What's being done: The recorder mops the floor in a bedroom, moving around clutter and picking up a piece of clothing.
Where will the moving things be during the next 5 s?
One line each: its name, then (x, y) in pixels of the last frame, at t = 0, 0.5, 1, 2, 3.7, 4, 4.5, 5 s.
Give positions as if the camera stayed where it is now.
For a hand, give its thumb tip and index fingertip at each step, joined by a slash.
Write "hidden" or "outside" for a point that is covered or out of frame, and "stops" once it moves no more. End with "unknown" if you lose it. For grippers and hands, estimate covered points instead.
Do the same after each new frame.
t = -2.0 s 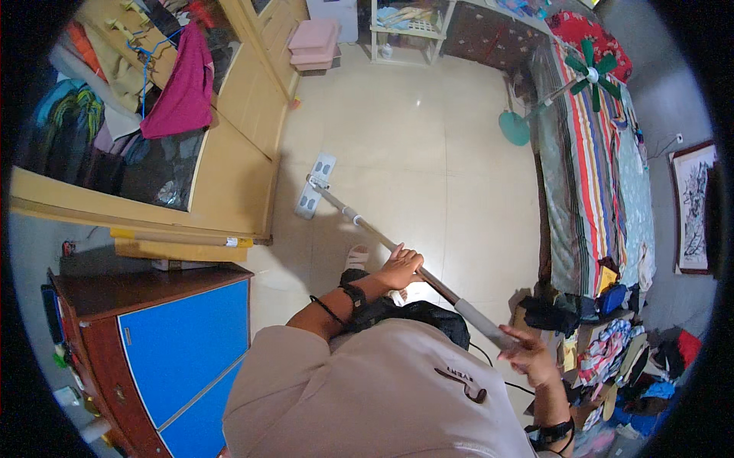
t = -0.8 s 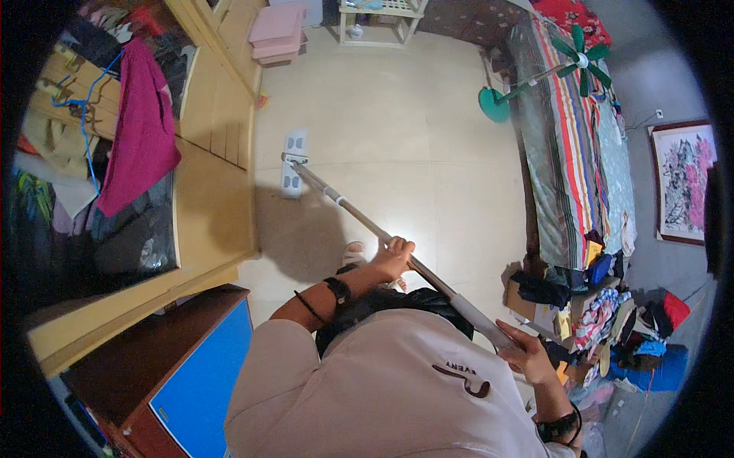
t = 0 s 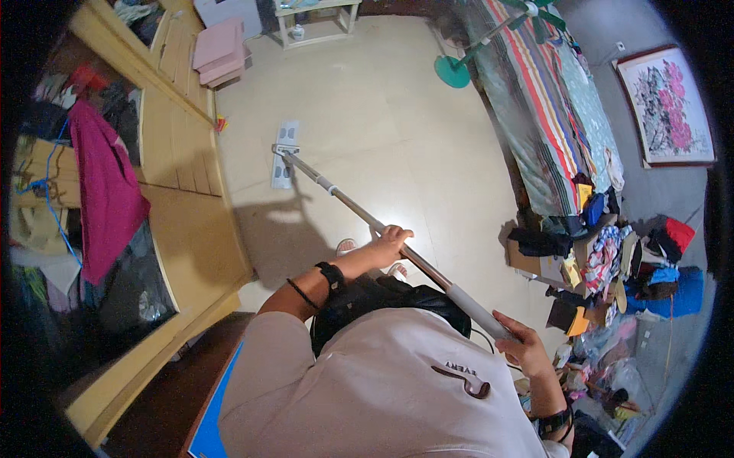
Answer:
flat mop with long metal handle: (361, 213) (346, 201) (418, 274) (444, 254) (457, 239) (465, 236) (476, 242) (481, 206)
left hand: (398, 256)/(411, 235) (374, 235)/(371, 208) (433, 317)/(443, 297) (447, 303)/(458, 288) (452, 278)/(438, 251) (459, 283)/(444, 255) (465, 294)/(454, 258) (465, 246)/(455, 228)
right hand: (499, 345)/(497, 316) (452, 304)/(437, 284) (489, 376)/(480, 357) (492, 374)/(488, 352) (477, 362)/(471, 348) (476, 357)/(473, 351) (483, 368)/(477, 360) (485, 318)/(479, 321)

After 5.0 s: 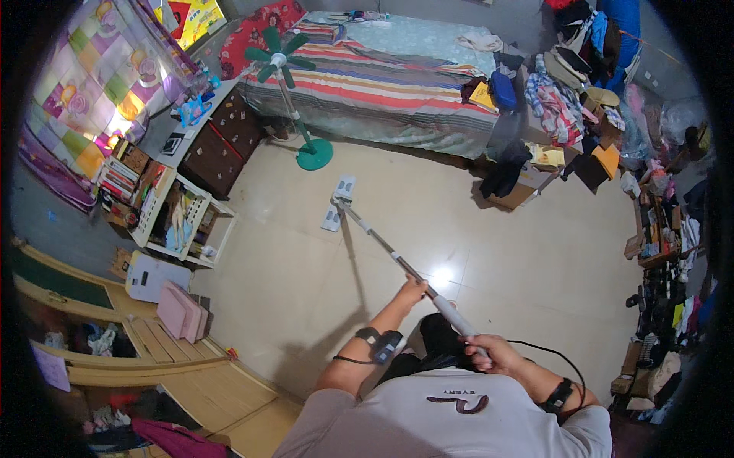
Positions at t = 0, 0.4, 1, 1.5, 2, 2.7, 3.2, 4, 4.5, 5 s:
flat mop with long metal handle: (395, 255) (429, 247) (459, 225) (428, 188) (424, 168) (432, 159) (445, 161) (456, 176) (455, 172) (493, 220)
left hand: (430, 281)/(415, 274) (461, 274)/(457, 276) (476, 255)/(476, 267) (448, 222)/(450, 232) (442, 201)/(442, 210) (448, 191)/(448, 202) (475, 211)/(468, 221) (481, 228)/(464, 236) (466, 211)/(453, 201) (512, 282)/(513, 274)
right hand: (473, 340)/(473, 345) (525, 322)/(528, 327) (550, 298)/(541, 289) (513, 248)/(503, 245) (491, 219)/(484, 220) (493, 213)/(486, 213) (505, 222)/(497, 223) (509, 246)/(498, 247) (498, 240)/(496, 243) (572, 324)/(556, 320)

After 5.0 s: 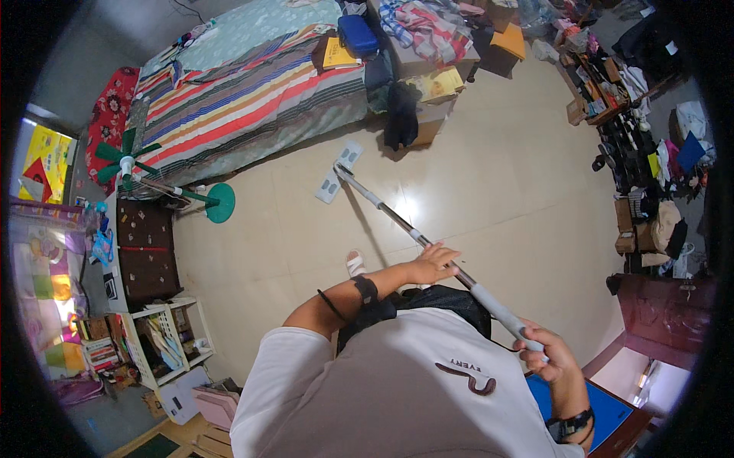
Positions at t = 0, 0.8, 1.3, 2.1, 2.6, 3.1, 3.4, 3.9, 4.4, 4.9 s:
flat mop with long metal handle: (404, 224) (380, 223) (369, 233) (373, 248) (412, 262) (367, 226) (385, 235) (474, 287) (451, 270) (447, 293)
left hand: (456, 270)/(456, 252) (428, 271)/(428, 253) (410, 269)/(410, 257) (409, 273)/(406, 252) (454, 303)/(449, 271) (404, 257)/(396, 228) (422, 263)/(413, 238) (507, 316)/(499, 297) (478, 290)/(474, 277) (491, 316)/(483, 297)
right hand: (529, 328)/(513, 317) (500, 321)/(487, 315) (475, 322)/(468, 302) (480, 317)/(467, 300) (525, 355)/(516, 338) (464, 315)/(456, 301) (487, 322)/(479, 307) (575, 362)/(566, 349) (556, 341)/(543, 327) (569, 350)/(557, 337)

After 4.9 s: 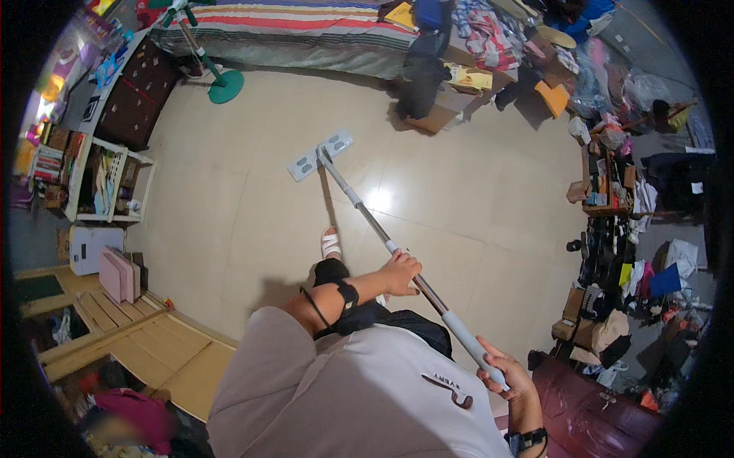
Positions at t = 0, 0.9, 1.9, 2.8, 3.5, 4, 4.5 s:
flat mop with long metal handle: (383, 235) (357, 233) (288, 191) (375, 275) (306, 257) (314, 271) (336, 291)
left hand: (415, 291)/(414, 269) (399, 283)/(397, 263) (334, 226)/(331, 216) (432, 298)/(425, 282) (358, 272)/(353, 261) (362, 283)/(360, 273) (394, 302)/(386, 287)
right hand: (488, 352)/(477, 337) (480, 332)/(468, 319) (403, 255)/(393, 249) (529, 336)/(522, 320) (443, 332)/(439, 311) (459, 324)/(453, 311) (500, 324)/(493, 316)

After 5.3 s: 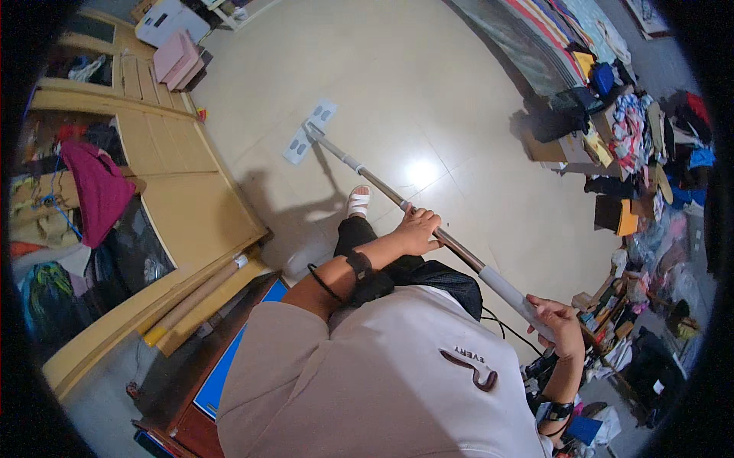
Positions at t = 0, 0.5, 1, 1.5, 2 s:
flat mop with long metal handle: (393, 197) (340, 172) (328, 177) (313, 196) (384, 255)
left hand: (439, 245)/(435, 225) (389, 213)/(385, 198) (382, 211)/(379, 196) (361, 210)/(357, 199) (444, 259)/(435, 253)
right hand: (540, 305)/(530, 299) (477, 276)/(472, 263) (482, 261)/(476, 251) (448, 260)/(441, 246) (553, 310)/(546, 295)

